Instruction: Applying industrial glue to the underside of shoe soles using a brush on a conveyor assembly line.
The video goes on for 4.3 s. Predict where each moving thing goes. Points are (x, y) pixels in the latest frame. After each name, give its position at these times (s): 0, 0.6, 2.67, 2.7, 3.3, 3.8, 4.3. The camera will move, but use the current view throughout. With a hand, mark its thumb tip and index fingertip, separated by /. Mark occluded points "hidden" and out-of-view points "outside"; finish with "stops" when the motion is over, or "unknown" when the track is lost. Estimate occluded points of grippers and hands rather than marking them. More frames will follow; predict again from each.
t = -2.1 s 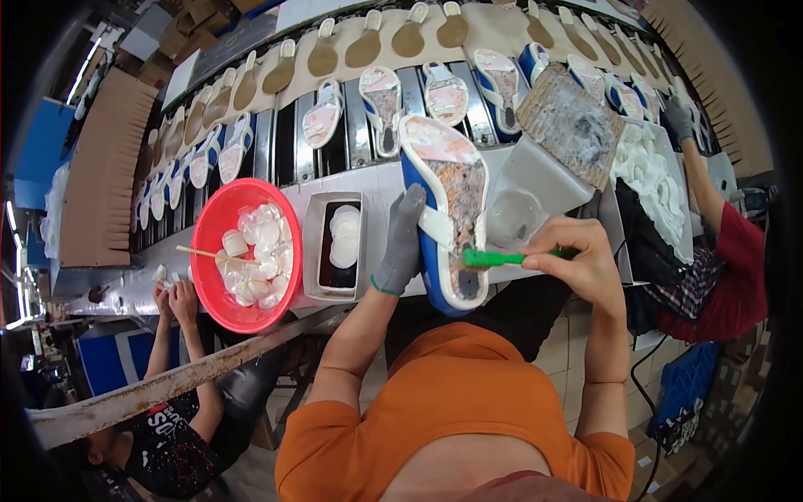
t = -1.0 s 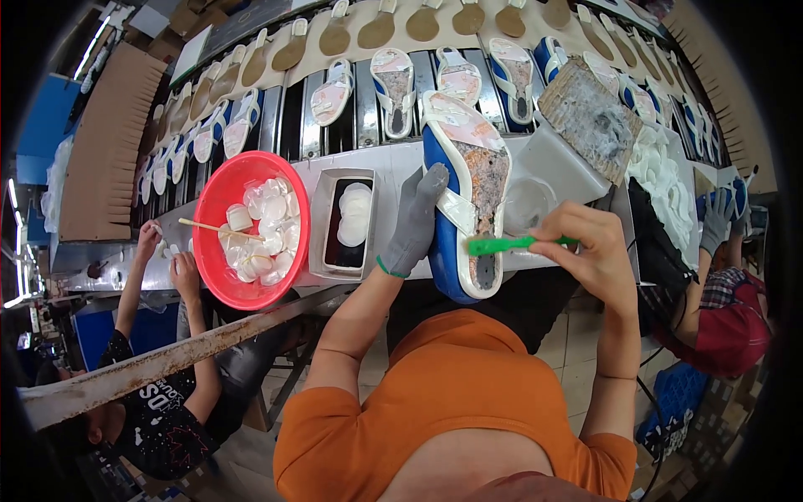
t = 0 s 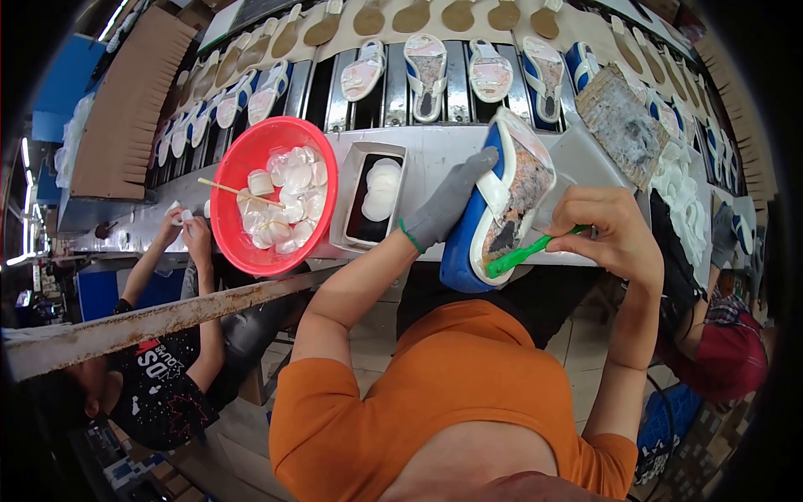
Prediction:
green glue brush: (527, 252) (495, 241) (595, 164) (589, 157) (558, 181) (745, 194) (672, 177)
blue and white wedge sandal: (502, 201) (510, 255) (465, 185) (470, 183) (503, 198) (438, 170) (427, 167)
left hand: (490, 153)/(509, 167) (502, 204)/(531, 220) (432, 177)/(449, 154) (436, 179)/(453, 157) (477, 187)/(496, 171) (406, 159)/(427, 130) (406, 150)/(431, 125)
right hand: (553, 252)/(564, 231) (515, 229)/(517, 208) (621, 182)/(623, 175) (613, 176)/(617, 170) (585, 185)/(595, 183) (709, 189)/(713, 192) (659, 197)/(674, 194)

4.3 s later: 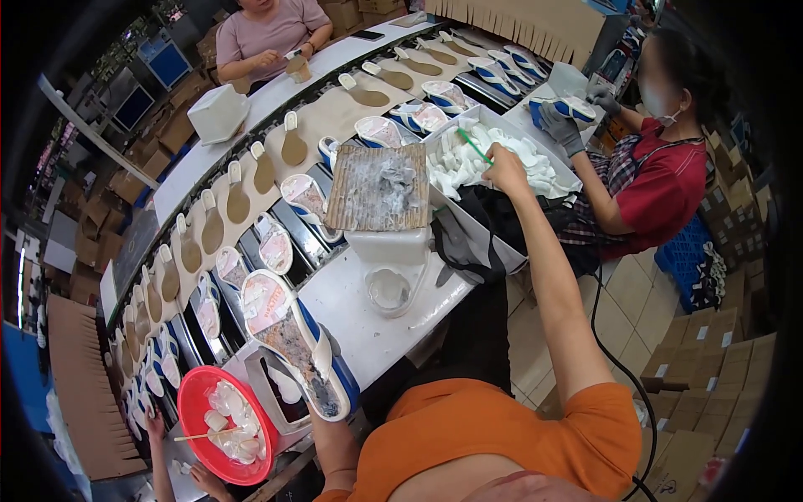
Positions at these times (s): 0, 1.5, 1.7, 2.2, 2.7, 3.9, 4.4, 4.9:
green glue brush: (477, 149) (411, 185) (405, 254) (339, 290) (355, 333) (401, 268) (416, 289) (364, 297)
blue and white wedge sandal: (295, 343) (339, 312) (336, 305) (354, 308) (355, 305) (347, 324) (351, 339) (366, 331)
white sole insert strip: hidden (378, 273) (393, 378) (364, 343) (351, 331) (368, 348) (363, 353) (383, 356)
left hand: (271, 346)/(279, 310) (290, 318)/(317, 284) (291, 308)/(314, 277) (307, 315)/(333, 285) (312, 313)/(336, 289) (304, 336)/(321, 308) (312, 340)/(335, 317) (338, 339)/(358, 320)
right hand: (482, 175)/(490, 158) (373, 254)/(374, 250) (378, 345)/(377, 335) (346, 319)/(343, 302) (363, 339)/(348, 312) (421, 270)/(422, 258) (437, 292)/(442, 286) (380, 288)/(383, 278)

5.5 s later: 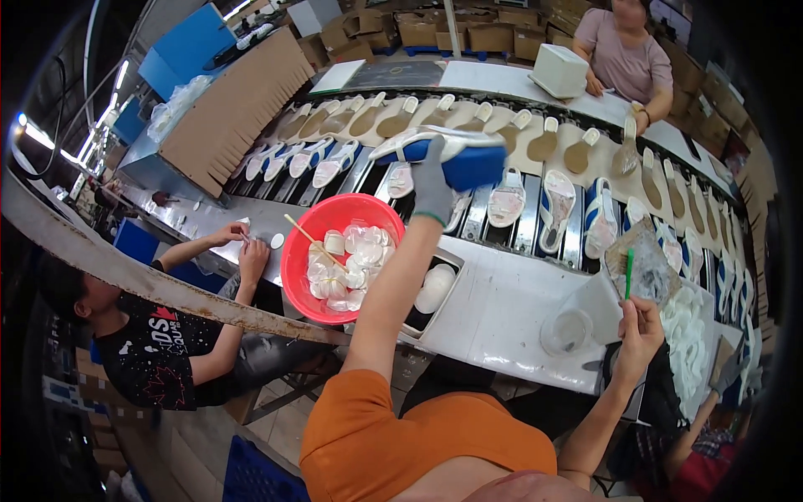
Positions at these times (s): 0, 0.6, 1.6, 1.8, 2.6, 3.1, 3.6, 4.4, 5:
green glue brush: (629, 276) (645, 293) (573, 350) (562, 326) (405, 176) (424, 169) (503, 201) (511, 203) (581, 288)
blue and white wedge sandal: (442, 156) (354, 152) (354, 166) stops
blue and white wedge sandal: (457, 210) (457, 210) (457, 210) (457, 210) (457, 210) (457, 210) (457, 210) (440, 180) (418, 143)
left hand: (439, 142)/(430, 138) (369, 141)/(352, 150) (379, 144)/(382, 146) (402, 146)/(406, 152) (426, 200)/(414, 213) (406, 201)/(412, 209) (450, 212)/(479, 206) (441, 175)/(413, 171) (456, 155)/(402, 141)
right hand: (627, 303)/(627, 300) (638, 315)/(637, 314) (577, 365)/(580, 362) (568, 346)/(573, 339) (418, 180)/(419, 176) (442, 176)/(441, 180) (514, 216)/(517, 216) (521, 230)/(520, 225) (553, 300)/(541, 295)

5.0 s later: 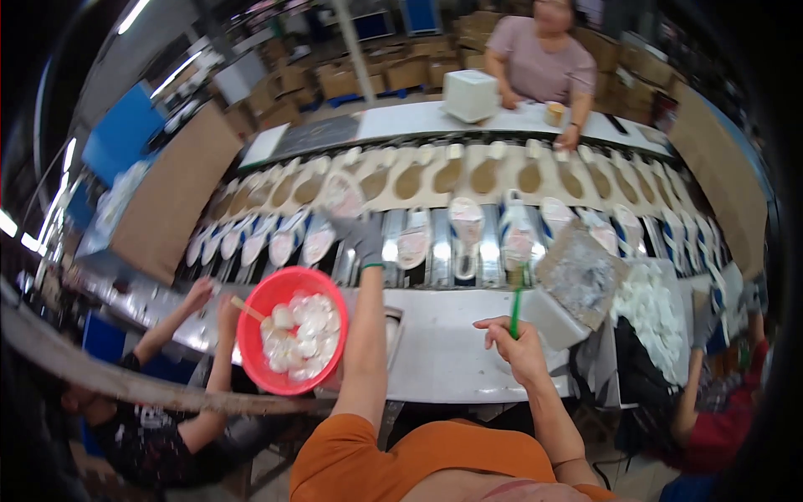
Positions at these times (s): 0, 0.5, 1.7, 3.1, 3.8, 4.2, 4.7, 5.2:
green glue brush: (516, 307) (478, 347) (518, 305) (524, 361) (517, 362) (470, 387) (486, 355) (489, 341)
blue and white wedge sandal: (339, 207) (409, 281) (432, 357) (439, 382) (446, 375) stops
left hand: (376, 210)/(323, 208) (361, 301)/(372, 248) (470, 349)/(463, 327) (446, 383)/(458, 365) (451, 386)/(465, 371) (451, 383)/(465, 369) (451, 380)/(465, 367) (446, 384)/(460, 372)
right hand: (490, 326)/(479, 324) (471, 301)/(454, 310) (498, 331)/(501, 332) (537, 376)/(541, 372) (521, 374)/(518, 371) (480, 394)/(481, 387) (493, 368)/(496, 364) (495, 356)/(498, 353)

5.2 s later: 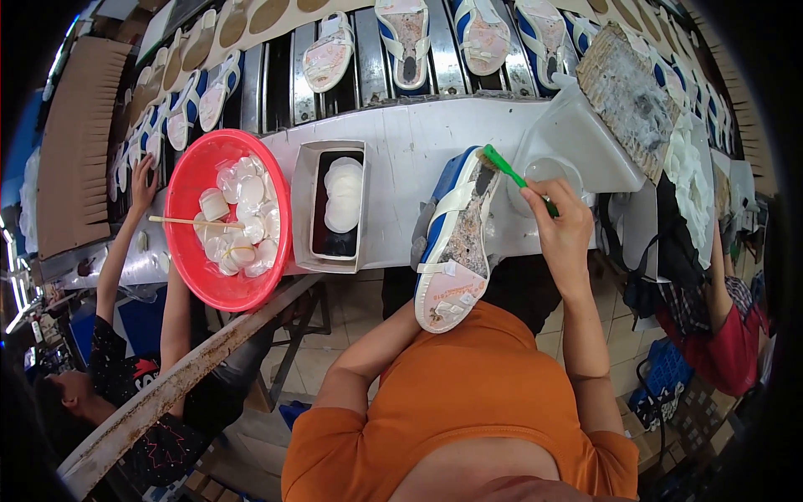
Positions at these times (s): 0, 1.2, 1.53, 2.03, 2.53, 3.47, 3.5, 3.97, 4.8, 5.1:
green glue brush: (514, 177) (472, 278) (482, 264) (466, 274) (469, 249) (536, 213) (557, 199) (554, 200) (557, 194) (557, 181)
blue and white wedge sandal: (457, 238) (460, 235) (462, 233) (463, 228) (458, 223) (413, 186) (411, 184) (424, 206) (511, 229) (510, 232)
left hand: (461, 245)/(477, 223) (459, 247)/(479, 232) (457, 237)/(478, 225) (463, 236)/(476, 217) (479, 240)/(479, 207) (453, 213)/(439, 178) (445, 206)/(430, 174) (382, 179)/(417, 160) (494, 231)/(502, 191) (495, 237)/(503, 193)
right hand: (526, 199)/(529, 194) (503, 280)/(506, 267) (510, 277)/(516, 266) (501, 290)/(507, 280) (499, 278)/(503, 265) (548, 241)/(549, 230) (563, 230)/(565, 219) (572, 220)/(568, 221) (575, 212)/(577, 203) (577, 197)/(580, 189)

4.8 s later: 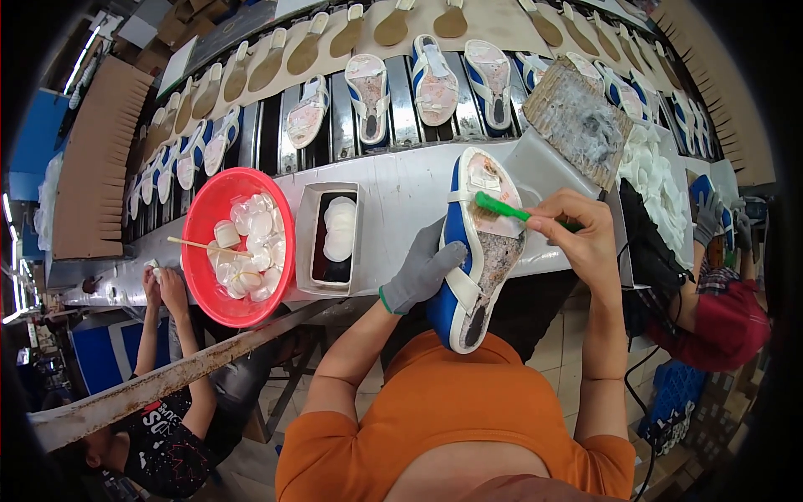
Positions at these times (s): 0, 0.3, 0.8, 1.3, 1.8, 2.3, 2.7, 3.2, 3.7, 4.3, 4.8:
green glue brush: (514, 212) (513, 200) (515, 233) (502, 269) (498, 222) (485, 194) (497, 243) (487, 293) (486, 266) (463, 321) (464, 286)
blue and white wedge sandal: (481, 248) (479, 251) (477, 253) (463, 239) (454, 234) (467, 242) (450, 236) (440, 230) (446, 229) (434, 215) (422, 215)
left hand: (461, 247)/(473, 219) (463, 252)/(474, 221) (452, 237)/(472, 224) (429, 219)/(452, 209) (407, 211)/(440, 200) (426, 221)/(450, 209) (408, 211)/(438, 196) (399, 207)/(423, 189) (408, 203)/(429, 189) (389, 186)/(421, 177) (367, 183)/(398, 161)
right hand: (531, 224)/(534, 217) (532, 211)/(535, 204) (535, 238)/(537, 224) (526, 275)/(531, 262) (512, 249)/(518, 246) (503, 227)/(508, 217) (519, 246)/(522, 243) (509, 279)/(514, 270) (511, 273)/(518, 265) (491, 306)/(498, 294) (493, 297)/(500, 284)

